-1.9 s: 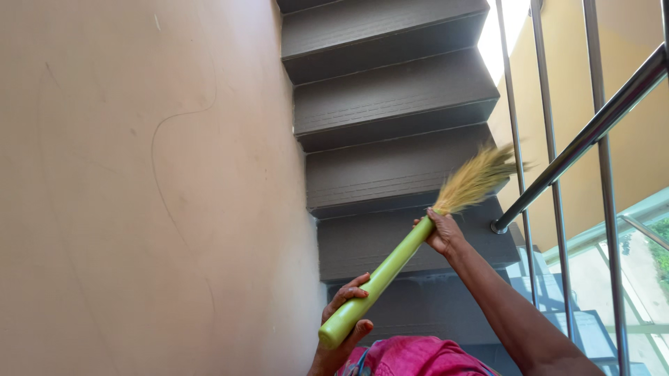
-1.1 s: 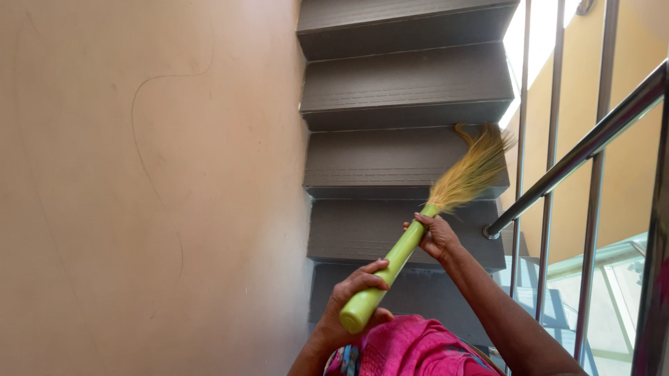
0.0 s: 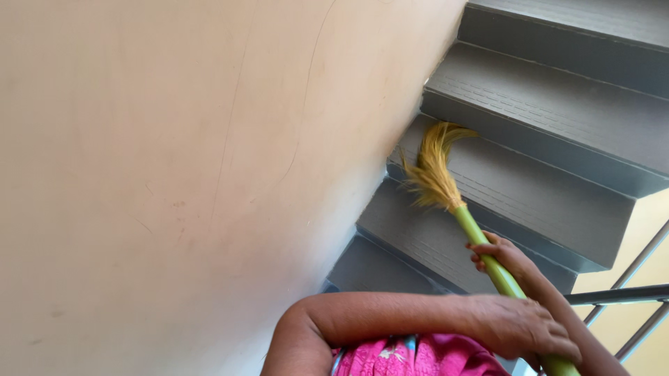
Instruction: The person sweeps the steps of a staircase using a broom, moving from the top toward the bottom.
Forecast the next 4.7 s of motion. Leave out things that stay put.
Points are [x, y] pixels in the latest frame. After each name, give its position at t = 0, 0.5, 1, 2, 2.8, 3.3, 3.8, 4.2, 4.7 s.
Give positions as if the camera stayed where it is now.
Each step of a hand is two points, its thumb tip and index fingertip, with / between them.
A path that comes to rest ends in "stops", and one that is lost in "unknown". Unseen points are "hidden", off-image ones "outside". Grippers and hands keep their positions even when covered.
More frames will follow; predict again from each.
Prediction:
grass broom with green handle: [468, 225] [481, 239] [511, 232] [469, 327] [456, 349] outside outside outside outside
left hand: [542, 365]/[575, 360] [510, 323]/[522, 310] [480, 284]/[487, 270] [451, 293]/[456, 282] [421, 281]/[424, 272] [457, 298]/[461, 291] outside outside outside
right hand: [475, 248]/[473, 233] [488, 270]/[498, 246] [518, 274]/[531, 248] outside/[498, 353] outside outside outside outside outside

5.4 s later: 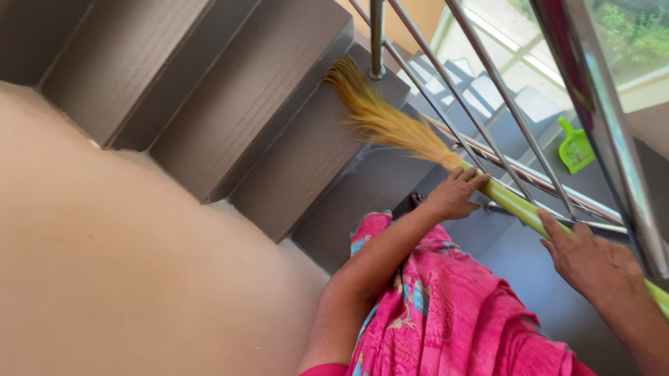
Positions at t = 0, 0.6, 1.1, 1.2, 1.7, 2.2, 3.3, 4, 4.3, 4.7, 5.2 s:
grass broom with green handle: [476, 176] [422, 222] [514, 170] [499, 178] [410, 208] [396, 162] [440, 128] [367, 156] [335, 155] [356, 192] [410, 176]
left hand: [477, 211]/[488, 179] [446, 240]/[447, 222] [523, 191]/[535, 178] [512, 199]/[522, 182] [433, 218]/[428, 201] [420, 170]/[410, 153] [455, 138]/[455, 125] [379, 155]/[379, 142] [347, 156]/[345, 144] [365, 199]/[364, 185] [423, 181]/[422, 170]
right hand: [545, 250]/[546, 215] [502, 272]/[494, 238] [570, 266]/[572, 230] [563, 263]/[561, 226] [511, 235]/[489, 209] [517, 173]/[490, 150] [524, 204]/[522, 167] [464, 198]/[454, 167] [455, 184]/[440, 153] [478, 186]/[459, 166] [524, 204]/[518, 184]

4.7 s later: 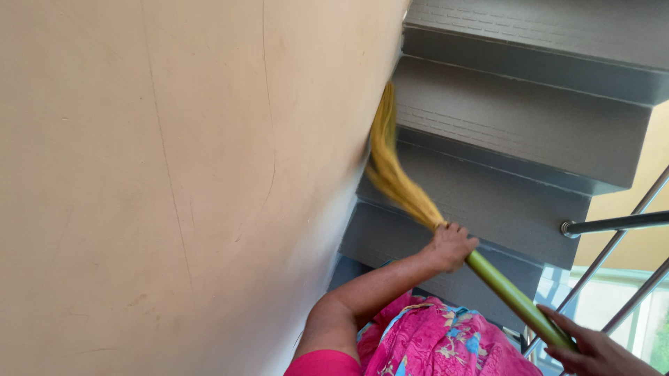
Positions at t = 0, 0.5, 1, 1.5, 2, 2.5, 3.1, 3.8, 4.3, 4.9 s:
grass broom with green handle: [455, 242] [497, 278] [592, 347] [449, 275] [493, 304] [567, 363] [436, 271] [507, 245] [593, 251] [499, 204]
left hand: [461, 253]/[471, 245] [504, 291]/[511, 284] [597, 369]/[612, 370] [456, 298]/[460, 282] [499, 317]/[503, 311] outside [445, 290]/[452, 279] [509, 261]/[514, 251] [574, 316]/[606, 298] [490, 251]/[490, 218]
right hand: [549, 341]/[543, 314] outside/[568, 375] outside [526, 370]/[525, 351] outside outside outside/[523, 355] [562, 338]/[551, 318] [597, 341]/[591, 324] [480, 211]/[489, 182]

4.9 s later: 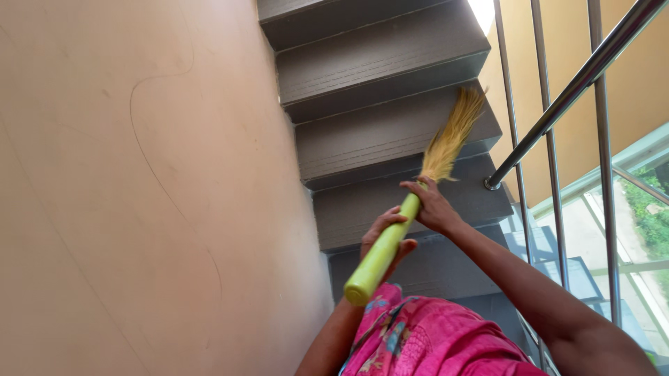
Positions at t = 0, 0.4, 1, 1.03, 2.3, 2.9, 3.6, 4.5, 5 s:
grass broom with green handle: [414, 201] [416, 198] [415, 235] [411, 234] [435, 242] [378, 237] [370, 234] [427, 217] [344, 247]
left hand: [417, 246]/[406, 219] [383, 241]/[377, 228] [406, 293]/[397, 271] [408, 298]/[397, 274] [378, 269]/[369, 261] [298, 296]/[291, 286] [378, 330]/[352, 315] [346, 265]/[336, 260] [373, 354]/[344, 340]
right hand: [410, 209]/[404, 183] [410, 205]/[409, 192] [410, 243]/[407, 228] [406, 242]/[402, 227] [427, 253]/[428, 239] [372, 247]/[369, 231] [369, 243]/[361, 225] [425, 226]/[424, 211] [347, 248]/[338, 235]

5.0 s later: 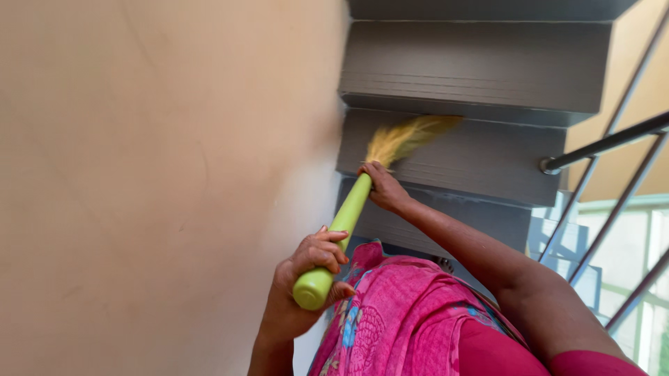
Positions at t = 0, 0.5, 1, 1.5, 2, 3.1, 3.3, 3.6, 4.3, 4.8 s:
grass broom with green handle: [363, 186] [346, 213] [446, 226] [307, 186] [382, 152] [324, 161] [337, 164] [425, 156] [378, 157] [350, 164]
left hand: [360, 292]/[336, 270] [320, 295]/[294, 269] [346, 249]/[331, 237] outside [336, 275]/[313, 257] [333, 296]/[301, 278] [326, 288]/[296, 271] [371, 261]/[354, 238] [375, 302]/[357, 276] [340, 300]/[314, 275]
right hand: [366, 189]/[361, 174] [351, 224]/[344, 206] [443, 236]/[448, 219] [326, 189]/[309, 169] [390, 149]/[385, 141] [331, 167]/[326, 153] [346, 167]/[338, 156] [430, 160]/[425, 147] [380, 160]/[380, 138] [358, 168]/[350, 150]

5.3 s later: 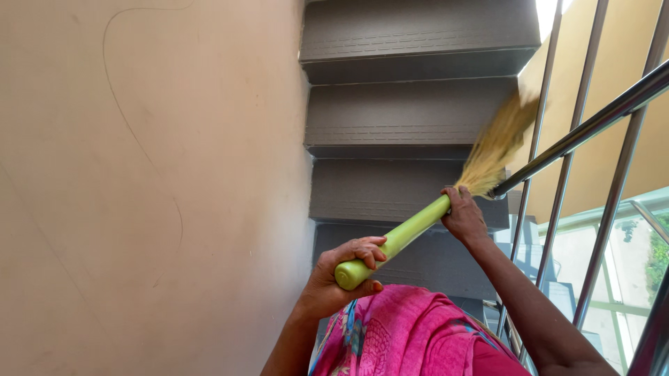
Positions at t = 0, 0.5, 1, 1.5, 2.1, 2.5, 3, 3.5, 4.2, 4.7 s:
grass broom with green handle: [442, 205] [369, 226] [323, 249] [427, 246] [342, 245] [381, 247] [406, 235] [311, 256] [431, 254] [331, 247]
left hand: [385, 296]/[375, 270] [367, 331]/[350, 305] [324, 354]/[297, 331] [356, 290]/[345, 271] [335, 371]/[305, 353] [319, 343]/[300, 326] [365, 333]/[352, 307] [326, 369]/[303, 350] [362, 293]/[349, 275] [332, 374]/[300, 363]
right hand: [441, 211]/[443, 190] [370, 231]/[364, 213] [330, 255]/[320, 240] [428, 255]/[430, 240] [343, 254]/[336, 237] [384, 257]/[378, 239] [412, 244]/[411, 223] [323, 256]/[311, 243] [433, 260]/[434, 246] [339, 250]/[327, 237]

